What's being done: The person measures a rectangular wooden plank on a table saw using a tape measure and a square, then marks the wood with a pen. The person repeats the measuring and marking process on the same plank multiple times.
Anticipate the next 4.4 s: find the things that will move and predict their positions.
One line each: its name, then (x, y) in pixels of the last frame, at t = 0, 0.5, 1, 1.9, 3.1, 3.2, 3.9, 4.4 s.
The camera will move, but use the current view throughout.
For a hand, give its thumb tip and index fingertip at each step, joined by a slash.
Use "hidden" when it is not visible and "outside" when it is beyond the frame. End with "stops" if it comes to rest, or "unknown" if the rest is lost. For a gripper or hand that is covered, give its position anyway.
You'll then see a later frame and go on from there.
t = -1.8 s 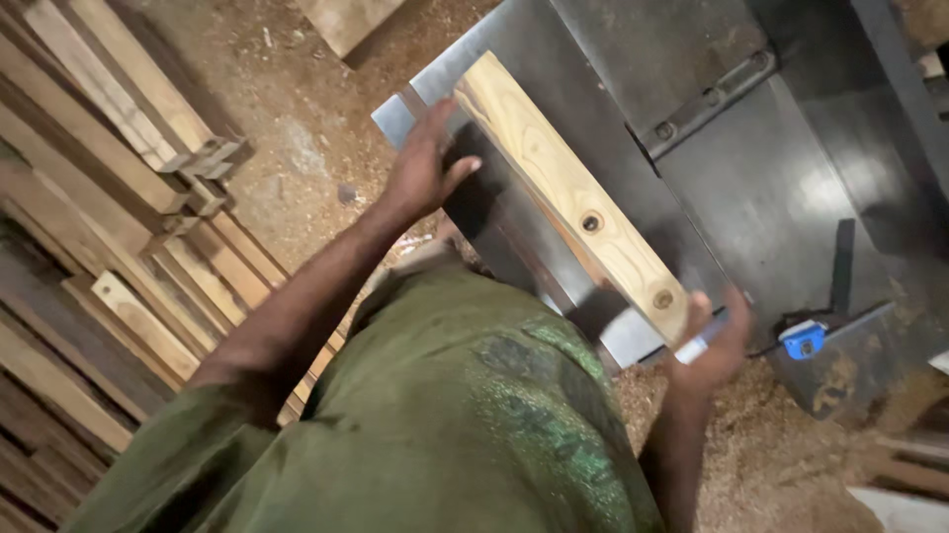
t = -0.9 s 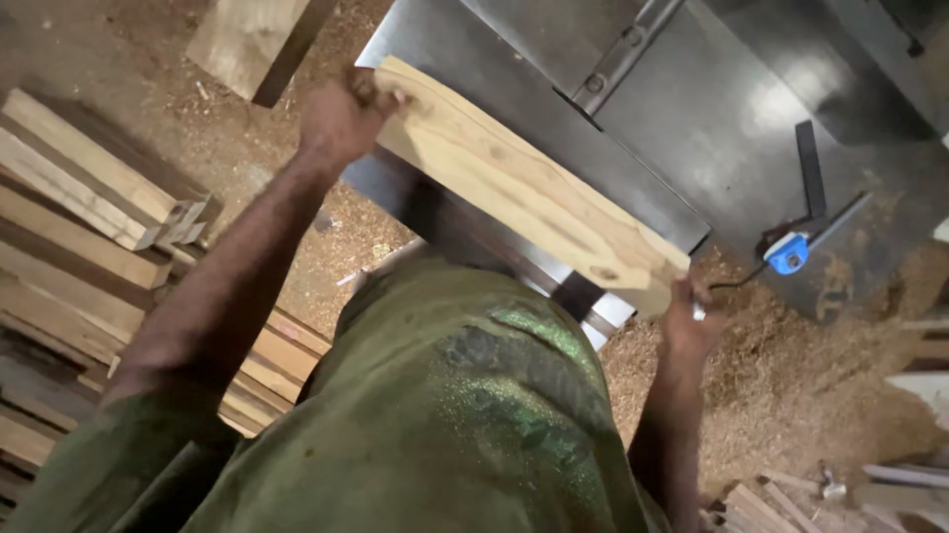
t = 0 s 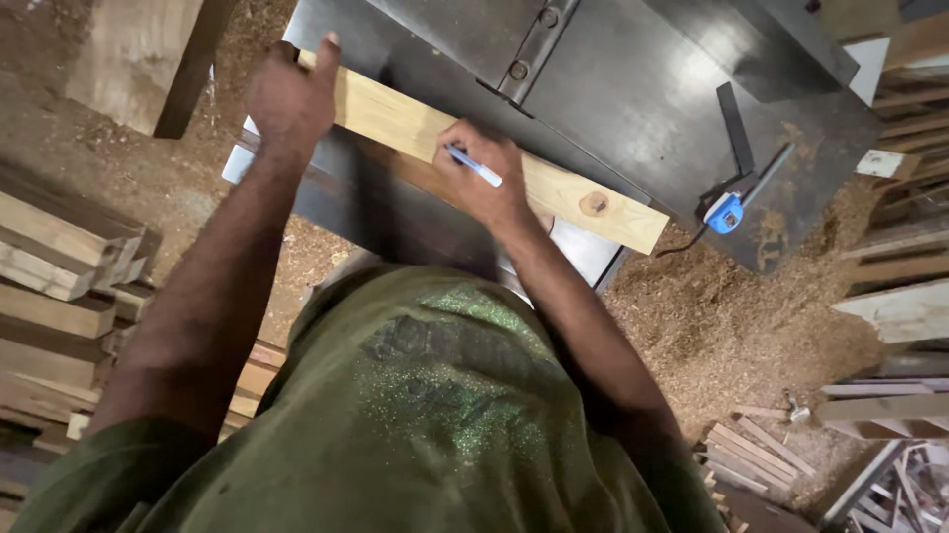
pale knotted wooden plank: (483, 157) (457, 141) (487, 178) (460, 179) (458, 195) (448, 188) (486, 193) (451, 185)
blue and white pen: (474, 166) (631, 212) (666, 297) (633, 297) (626, 326) (625, 328) (621, 318) (610, 338)
left hand: (330, 42)/(297, 62) (315, 46)/(290, 58) (311, 160)/(293, 123) (337, 76)/(336, 73) (255, 92)/(263, 94) (246, 69)/(244, 67) (466, 235)/(493, 147) (453, 220)/(452, 185)
right hand: (441, 148)/(448, 142) (596, 187)/(601, 178) (643, 269)/(640, 255) (605, 266)/(600, 252) (607, 294)/(610, 292) (589, 297)/(594, 298) (608, 288)/(607, 276) (595, 308)/(591, 303)

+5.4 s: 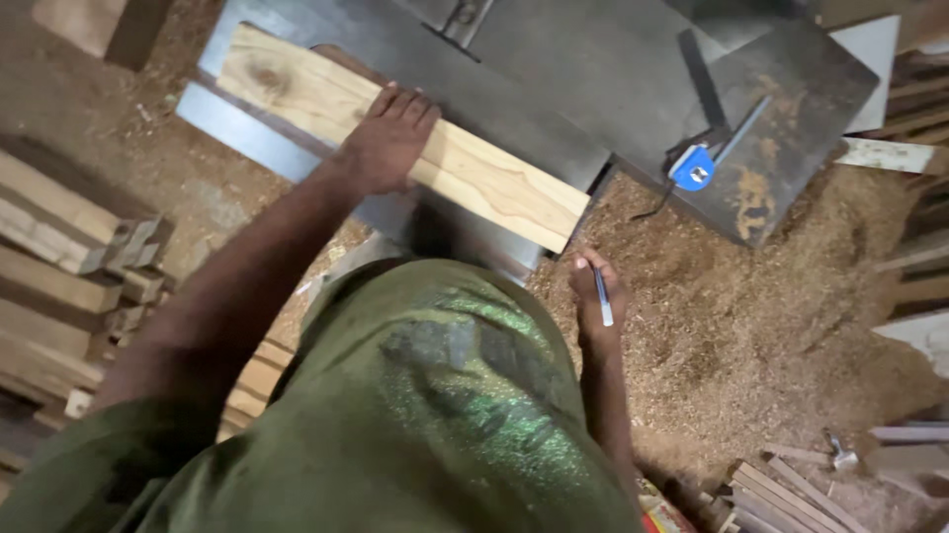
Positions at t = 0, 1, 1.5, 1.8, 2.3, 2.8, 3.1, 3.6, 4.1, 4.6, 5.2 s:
pale knotted wooden plank: (403, 139) (381, 168) (470, 74) (467, 37) (425, 146) (443, 158) stops
blue and white pen: (602, 295) (666, 231) (658, 290) (664, 312) (634, 335) (523, 266) (565, 289) (522, 296) (581, 315) (571, 318) (576, 268)
blue tape measure: (691, 167) (646, 225) (652, 281) (658, 305) (624, 313) (507, 249) (495, 217) (510, 261) (458, 218) (431, 229) (255, 77)
left hand: (405, 182)/(422, 105) (423, 244)/(429, 197) (472, 145)/(468, 34) outside (400, 134)/(394, 142) (512, 294)/(520, 230) (496, 240)/(481, 212) (514, 302)/(515, 253) (457, 222)/(458, 205) (442, 234)/(428, 228) (272, 70)/(269, 69)
right hand: (579, 262)/(577, 251) (648, 217)/(663, 215) (647, 280)/(656, 281) (650, 300)/(650, 305) (639, 306)/(655, 296) (503, 240)/(495, 237) (555, 263)/(550, 262) (504, 271)/(510, 270) (572, 289)/(571, 287) (565, 290)/(566, 278) (580, 264)/(593, 254)

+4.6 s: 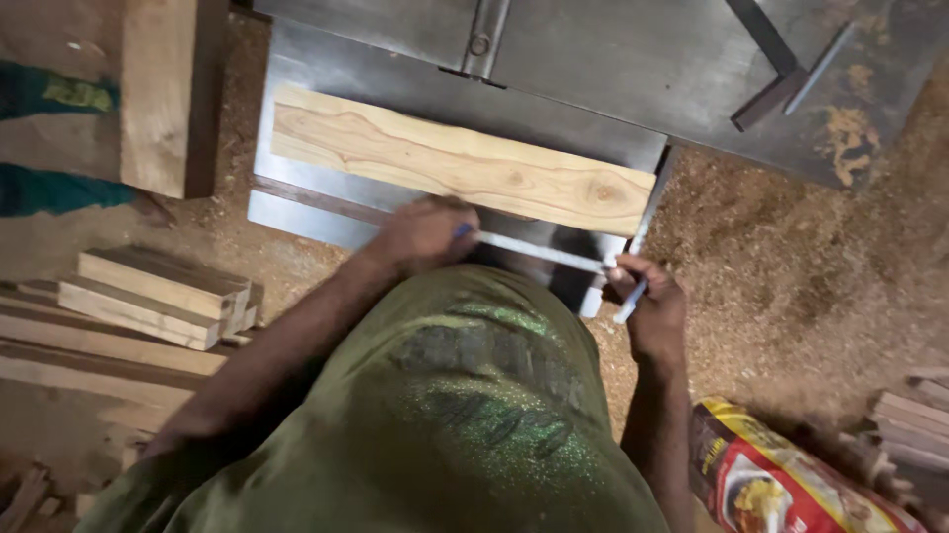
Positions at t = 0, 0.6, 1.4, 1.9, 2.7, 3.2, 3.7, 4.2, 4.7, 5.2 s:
blue and white pen: (632, 301) (630, 246) (664, 271) (722, 298) (683, 244) (677, 242) (676, 240) (682, 241) (718, 265) (719, 203)
blue tape measure: (464, 232) (294, 127) (493, 164) (507, 172) (454, 162) (450, 158) (451, 156) (451, 157) (446, 157) (463, 130)
left hand: (478, 235)/(467, 232) (309, 116)/(307, 116) (502, 169)/(497, 165) (518, 174)/(512, 166) (470, 164)/(464, 157) (469, 168)/(464, 159) (468, 167)/(464, 160) (466, 166)/(462, 158) (461, 166)/(457, 156) (484, 129)/(480, 110)
right hand: (619, 271)/(620, 259) (634, 242)/(646, 228) (676, 256)/(683, 258) (714, 260)/(692, 238) (635, 217)/(644, 212) (638, 216)/(642, 211) (637, 216)/(642, 210) (636, 217)/(642, 210) (665, 221)/(670, 222) (737, 161)/(733, 160)

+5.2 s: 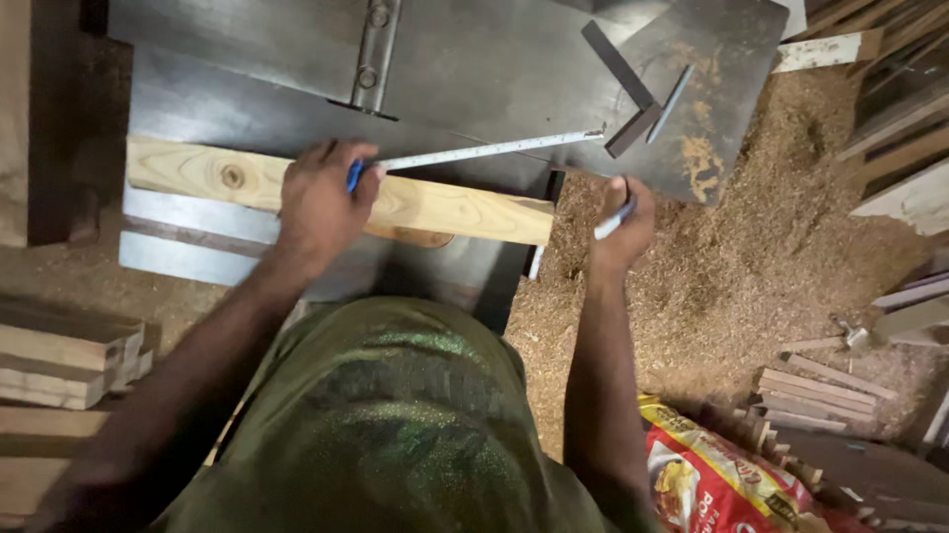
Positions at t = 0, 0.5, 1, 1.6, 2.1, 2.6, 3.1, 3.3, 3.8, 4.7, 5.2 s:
blue and white pen: (614, 221) (635, 157) (570, 287) (588, 351) (566, 308) (571, 296) (552, 286) (552, 286) (551, 286) (573, 254) (582, 243)
blue tape measure: (356, 176) (421, 84) stops
dark metal try square: (632, 86) (645, 94) (611, 199) (536, 228) (541, 238) (567, 231) (557, 220) (557, 216) stops
left hand: (379, 173)/(372, 154) (462, 100)/(438, 56) (548, 204)/(535, 219) (516, 179)/(510, 168) (522, 201)/(517, 174) (500, 267)/(520, 254) (500, 265)/(535, 229) (498, 267)/(531, 230) (500, 266)/(530, 229) (495, 266)/(521, 234) (491, 265)/(519, 231)
right hand: (624, 182)/(621, 180) (627, 143)/(649, 142) (534, 247)/(545, 241) (570, 307)/(555, 292) (551, 277)/(555, 274) (545, 273)/(542, 263) (528, 255)/(524, 250) (527, 256)/(521, 250) (527, 255)/(521, 250) (559, 239)/(564, 229) (565, 224)/(567, 216)

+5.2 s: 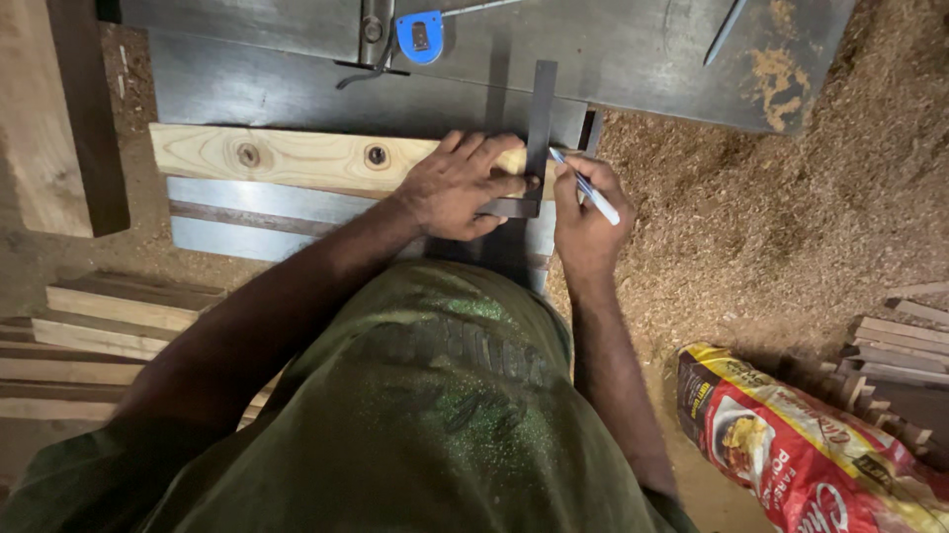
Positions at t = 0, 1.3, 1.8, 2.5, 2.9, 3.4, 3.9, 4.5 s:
pale knotted wooden plank: (369, 161) (369, 161) (369, 161) (369, 161) (363, 161) (401, 174) stops
blue and white pen: (586, 187) (609, 255) (512, 212) (610, 82) (586, 163) (578, 204) (584, 204) (589, 203)
dark metal try square: (537, 154) (528, 157) (501, 103) (582, 25) (557, 36) stops
left hand: (495, 221)/(523, 183) (499, 212)/(517, 180) (487, 173)/(481, 164) (339, 473)/(375, 416) (296, 310)/(293, 262) (356, 174)/(389, 188) (371, 180)/(393, 185) (377, 183)/(396, 187)
right hand: (565, 167)/(567, 158) (590, 222)/(584, 210) (486, 200)/(495, 160) (588, 87)/(602, 65) (555, 181)/(566, 119) (546, 226)/(559, 185) (558, 225)/(578, 186) (557, 228)/(582, 182)

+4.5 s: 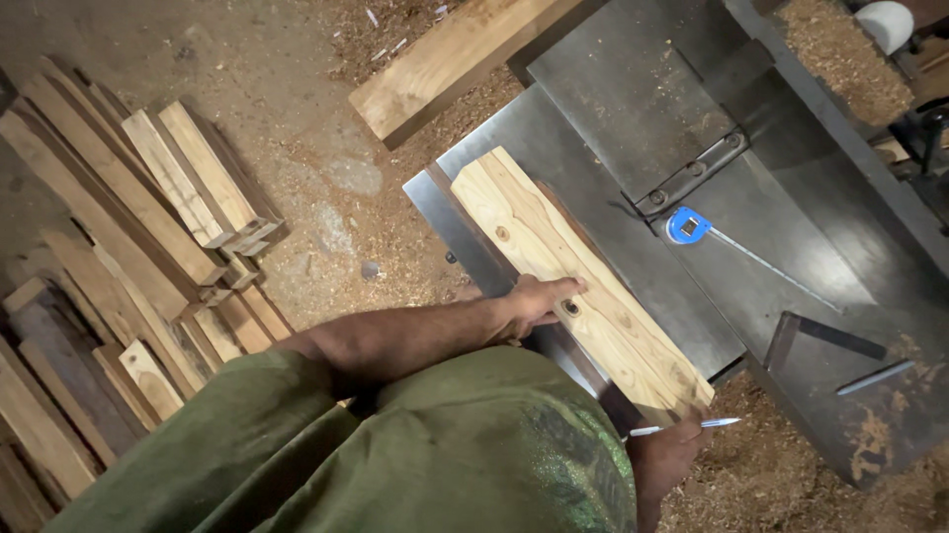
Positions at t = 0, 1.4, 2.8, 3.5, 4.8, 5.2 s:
pale knotted wooden plank: (581, 287) (602, 304) (624, 324) stops
blue and white pen: (685, 426) (594, 299) (542, 252) (536, 250) (549, 231) (545, 222)
left hand: (580, 284)/(572, 291) (502, 258)/(479, 209) (377, 362)/(371, 357) (379, 352)/(373, 346) (375, 332)/(370, 324) (383, 330)/(377, 322)
right hand: (644, 419)/(692, 409) (587, 289)/(590, 266) (519, 232)/(524, 229) (513, 234)/(516, 229) (543, 204)/(550, 203) (539, 199)/(545, 195)

